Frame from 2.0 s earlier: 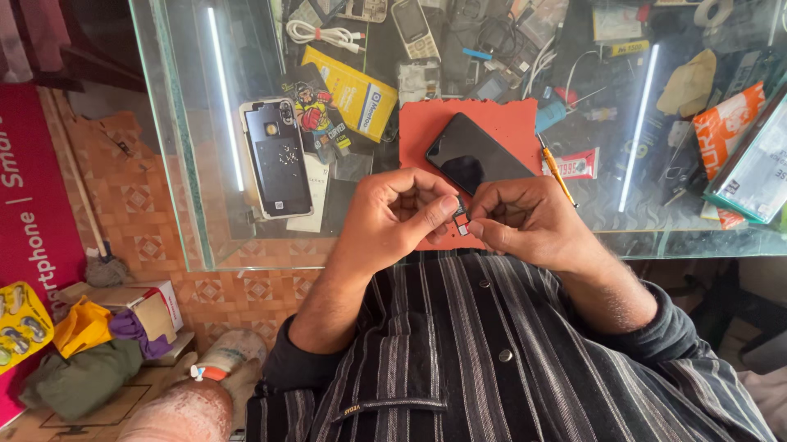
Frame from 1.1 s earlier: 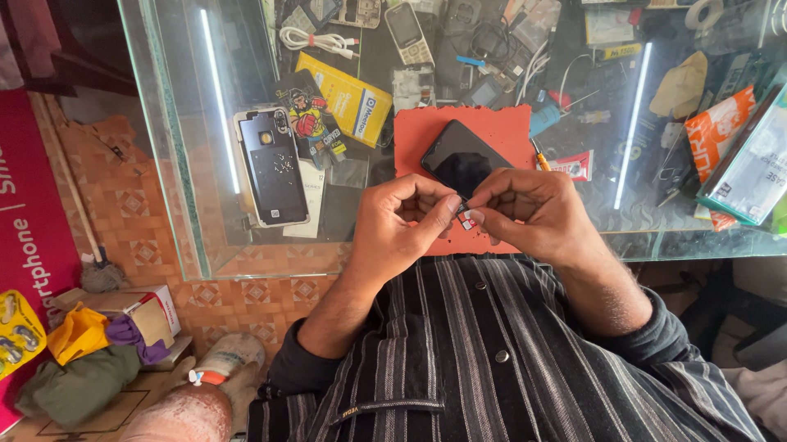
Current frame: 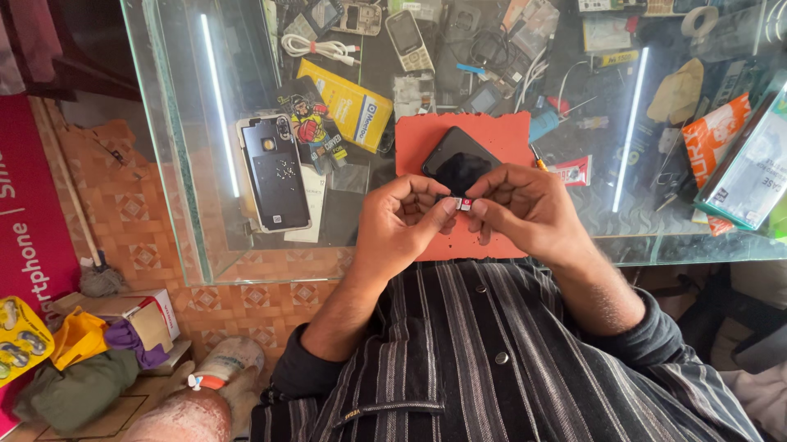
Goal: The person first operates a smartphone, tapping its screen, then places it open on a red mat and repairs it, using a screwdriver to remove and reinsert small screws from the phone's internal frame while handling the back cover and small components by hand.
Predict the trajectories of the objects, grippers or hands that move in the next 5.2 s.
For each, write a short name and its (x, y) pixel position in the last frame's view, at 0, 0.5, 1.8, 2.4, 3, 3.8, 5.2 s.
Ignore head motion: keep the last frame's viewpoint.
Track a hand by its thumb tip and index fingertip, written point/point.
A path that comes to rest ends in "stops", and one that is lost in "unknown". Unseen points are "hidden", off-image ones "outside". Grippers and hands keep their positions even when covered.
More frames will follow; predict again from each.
black smartphone: (473, 171) (473, 171) (491, 196) (488, 197) (486, 193) (489, 192) (479, 223)
SIM tray with red and white card: (462, 204) (461, 205) (429, 177) (446, 177) (442, 175) (439, 171) hidden
left hand: (450, 204)/(446, 195) (449, 204)/(455, 197) (421, 180)/(423, 174) (436, 179)/(437, 175) (436, 176)/(438, 174) (432, 178)/(434, 168) (446, 212)/(449, 167)
right hand: (478, 205)/(471, 198) (473, 204)/(471, 198) (487, 175)/(470, 158) (479, 184)/(472, 157) (472, 187)/(486, 162) (476, 183)/(485, 159) (467, 213)/(456, 177)

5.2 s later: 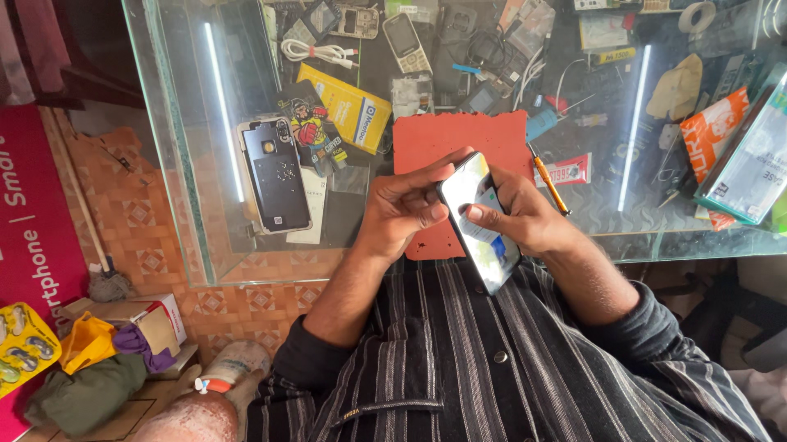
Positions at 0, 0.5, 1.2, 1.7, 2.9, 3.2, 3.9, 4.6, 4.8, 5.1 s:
black smartphone: (478, 222) (455, 182) (493, 160) (473, 179) (477, 196) (469, 196) (453, 186) (450, 192) (433, 188) (423, 180)
left hand: (446, 212)/(447, 167) (360, 168)/(387, 148) (471, 225)/(445, 146) (489, 243)/(469, 165) (427, 175)/(488, 181) (430, 181)/(488, 190) (415, 172)/(466, 167) (414, 167)/(478, 181) (404, 161)/(462, 180) (397, 147)/(451, 179)
right hand: (466, 212)/(456, 177) (471, 204)/(450, 173) (522, 144)/(511, 154) (494, 198)/(496, 110) (512, 150)/(494, 121) (535, 152)/(488, 121) (536, 170)/(521, 130) (500, 193)/(499, 147) (487, 187)/(481, 152) (491, 167)/(505, 131)

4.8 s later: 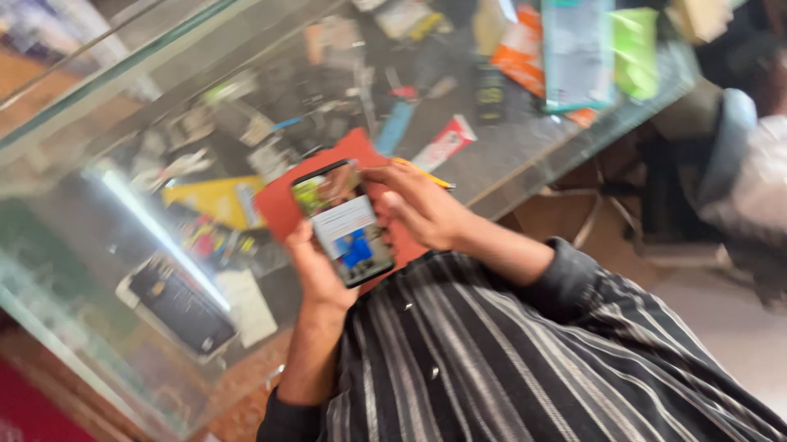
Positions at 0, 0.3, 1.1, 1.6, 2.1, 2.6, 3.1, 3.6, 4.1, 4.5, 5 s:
black smartphone: (343, 223) (336, 221) (346, 215) (356, 210) (361, 203) (372, 198) (368, 196) (366, 196) (365, 202) (359, 199) (363, 205)
left hand: (303, 216)/(365, 201) (287, 209)/(356, 206) (299, 203)/(365, 197) (311, 190)/(375, 182) (317, 180)/(387, 174) (333, 181)/(395, 168) (329, 184)/(386, 165) (328, 186)/(376, 169) (325, 184)/(390, 172) (323, 196)/(351, 173) (215, 273)/(148, 293)
right hand: (383, 198)/(364, 169) (380, 177)/(371, 142) (372, 201)/(330, 152) (390, 183)/(338, 132) (405, 175)/(349, 128) (400, 187)/(357, 134) (397, 213)/(381, 139) (403, 196)/(375, 149) (400, 167)/(378, 174) (375, 210)/(354, 182) (396, 206)/(354, 195)

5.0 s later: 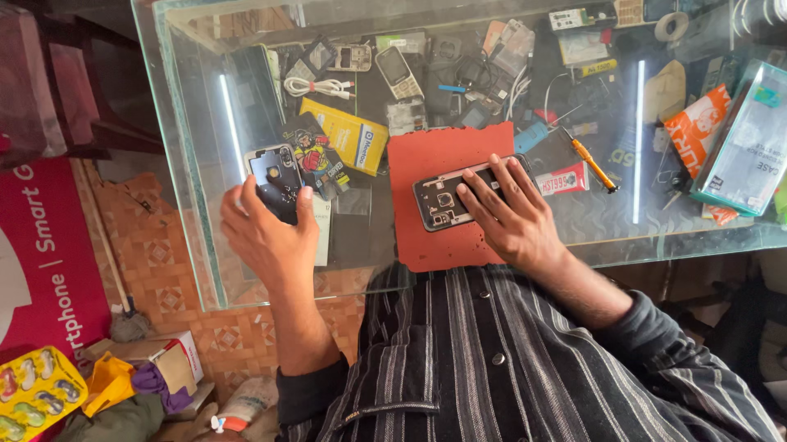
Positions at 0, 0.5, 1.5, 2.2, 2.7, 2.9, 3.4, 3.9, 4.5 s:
phone back cover in clear case: (278, 194) (338, 171) (351, 168) stops
orange screwdriver: (589, 161) (589, 161) (586, 158) (491, 232) (499, 233) (490, 237) (469, 229) (462, 216) (464, 215)
left hand: (307, 189)/(251, 176) (341, 184)/(323, 162) (358, 189)/(353, 191) (414, 228)/(391, 213) (449, 235)/(435, 224) (453, 239)/(440, 224) (446, 228)/(435, 219) (430, 230)/(435, 215) (425, 221)/(424, 209)
right hand: (488, 212)/(461, 182) (473, 218)/(460, 180) (587, 170)/(597, 163) (495, 248)/(489, 242) (489, 239)/(536, 241) (479, 251)/(502, 237) (467, 234)/(486, 233) (464, 228)/(479, 218) (464, 227)/(482, 215)

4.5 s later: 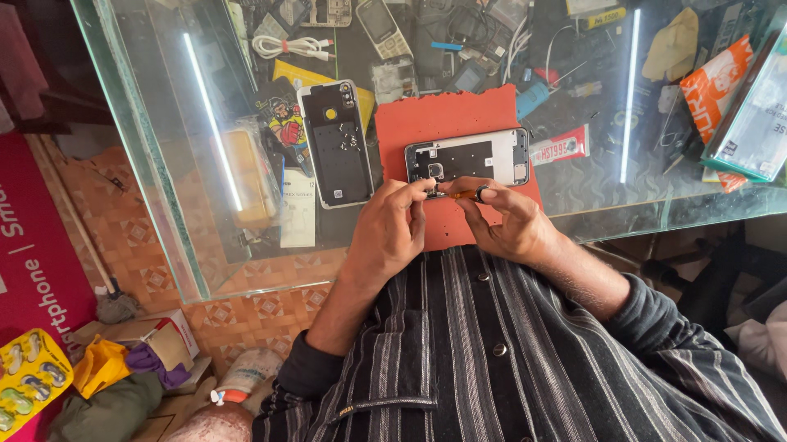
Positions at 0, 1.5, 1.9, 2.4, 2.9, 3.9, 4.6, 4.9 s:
left hand: (419, 198)/(418, 186) (420, 199)/(425, 186) (422, 195)/(423, 185) (422, 195)/(423, 183) (425, 191)/(419, 183) (343, 146)/(338, 148) (339, 149)/(333, 150) (350, 159)/(336, 151)
right hand: (460, 202)/(481, 191) (465, 203)/(491, 190) (463, 202)/(485, 188) (462, 203)/(483, 191) (439, 209)/(468, 207) (450, 198)/(461, 179) (442, 207)/(472, 192) (446, 203)/(475, 189)

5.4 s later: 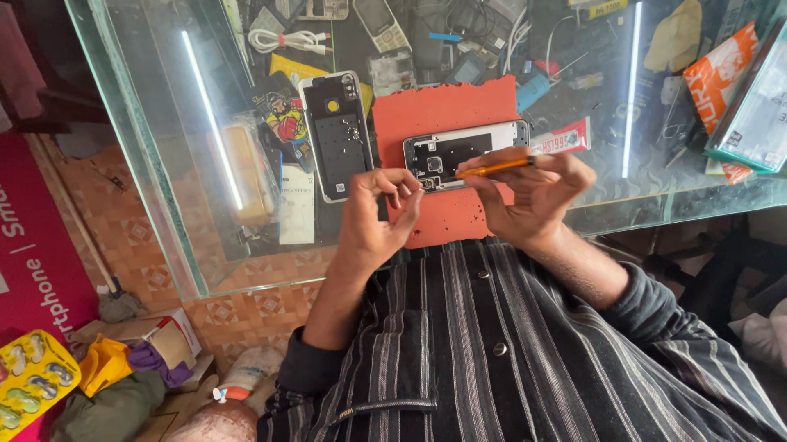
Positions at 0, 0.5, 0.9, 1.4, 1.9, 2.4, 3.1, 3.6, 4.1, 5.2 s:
orange screwdriver: (494, 168) (486, 188) (485, 188) (481, 182) (460, 171) (457, 175) (483, 171) (492, 168) (474, 186) (426, 157)
left hand: (421, 193)/(390, 184) (436, 201)/(399, 196) (435, 200)/(398, 197) (435, 199)/(401, 196) (429, 182)/(413, 166) (428, 183)/(413, 168) (435, 190)/(430, 186) (430, 188)/(423, 182) (424, 193)/(398, 182) (407, 174)/(386, 157)
right hand: (474, 171)/(534, 158) (469, 194)/(525, 187) (469, 193)/(525, 189) (471, 192)/(518, 183) (461, 176)/(473, 170) (444, 178)/(481, 173) (481, 175)/(512, 170) (492, 172)/(529, 164) (467, 192)/(514, 182) (438, 162)/(439, 151)

